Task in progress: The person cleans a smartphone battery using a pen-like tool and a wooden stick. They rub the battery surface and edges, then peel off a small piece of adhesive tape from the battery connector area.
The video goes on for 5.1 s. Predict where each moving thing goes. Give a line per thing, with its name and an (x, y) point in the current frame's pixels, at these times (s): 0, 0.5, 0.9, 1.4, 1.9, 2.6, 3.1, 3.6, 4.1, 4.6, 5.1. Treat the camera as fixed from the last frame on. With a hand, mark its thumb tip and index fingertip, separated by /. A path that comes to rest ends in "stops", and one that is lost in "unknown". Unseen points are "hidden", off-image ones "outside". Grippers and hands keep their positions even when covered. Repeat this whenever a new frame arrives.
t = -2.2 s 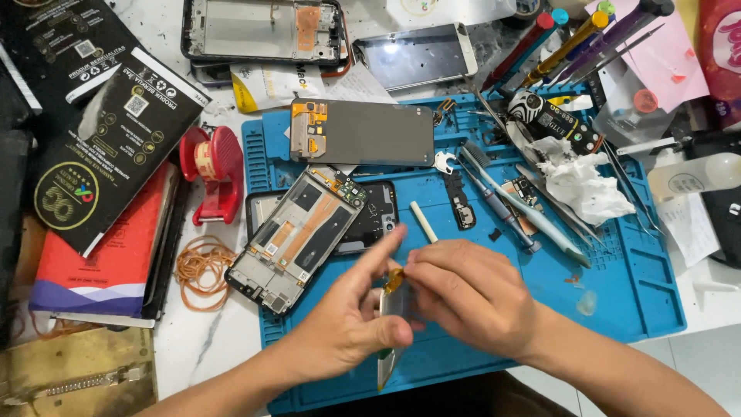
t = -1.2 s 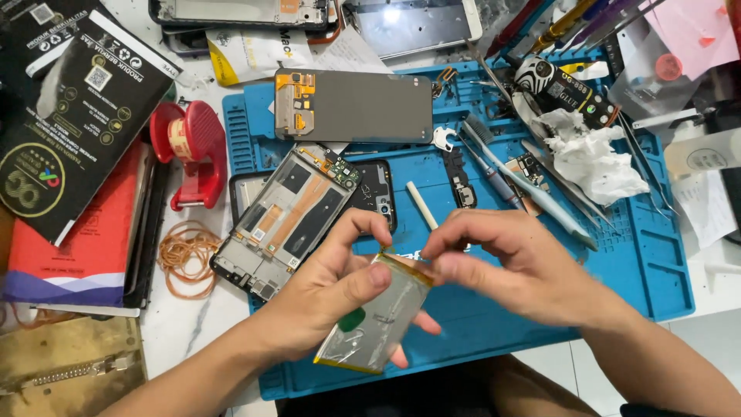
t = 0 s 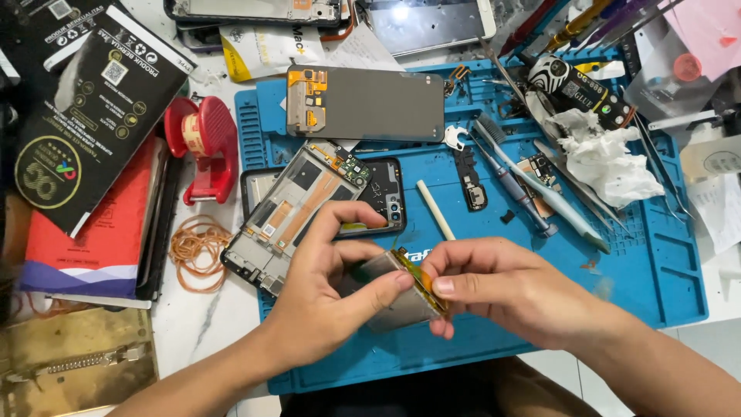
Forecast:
silver smartphone battery: (396, 292) (395, 286) (390, 292) (393, 305) (393, 304) (398, 295) (390, 301) (385, 304) (386, 306) (395, 293) (402, 258)
small piece of yellow adhesive tape: hidden hidden hidden hidden hidden hidden hidden hidden hidden (382, 281) (363, 286)
left hand: (407, 279)/(383, 228) (392, 256)/(388, 198) (385, 247)/(378, 194) (400, 268)/(391, 210) (396, 262)/(386, 203) (417, 297)/(399, 271) (392, 280)/(395, 266) (386, 280)/(386, 277) (380, 278)/(383, 280) (381, 276)/(376, 281) (360, 288)/(367, 293)
right hand: (433, 284)/(426, 296) (437, 251)/(431, 254) (428, 264)/(410, 257) (410, 270)/(405, 255) (420, 270)/(408, 270) (426, 283)/(421, 283) (405, 293)/(409, 292) (394, 295)/(401, 295) (391, 296)/(399, 299) (403, 271)/(408, 289) (447, 239)/(442, 251)

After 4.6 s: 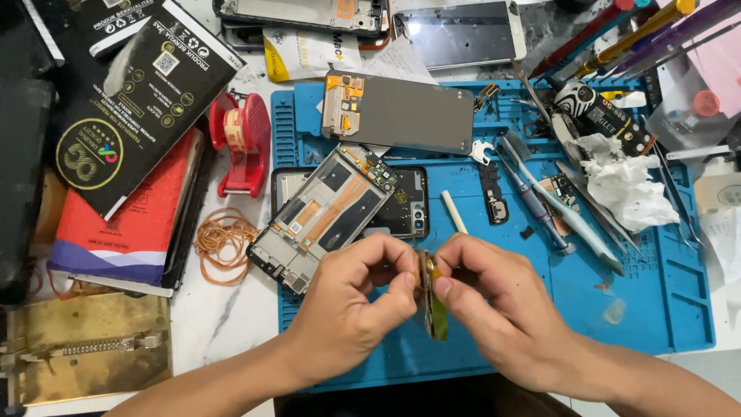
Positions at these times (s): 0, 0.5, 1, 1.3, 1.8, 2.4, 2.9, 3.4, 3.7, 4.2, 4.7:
silver smartphone battery: (428, 297) (438, 263) (458, 219) (466, 233) (533, 254) (512, 298) (516, 319) (518, 319) (519, 322) stops
small piece of yellow adhesive tape: (417, 284) (409, 286) (447, 310) (455, 310) (415, 281) (411, 233) hidden hidden hidden hidden hidden
left hand: (416, 279)/(410, 284) (409, 287)/(409, 293) (445, 311)/(444, 307) (456, 314)/(453, 303) (424, 257)/(420, 254) (410, 246)/(409, 235) (399, 233)/(390, 220) (408, 260)/(392, 197) (394, 232)/(385, 217) (372, 207)/(385, 184) (344, 192)/(349, 259)
right hand: (438, 276)/(440, 294) (476, 249)/(471, 260) (508, 224)/(480, 212) (523, 229)/(525, 233) (604, 244)/(588, 242) (578, 282)/(556, 282) (586, 291)/(562, 299) stops

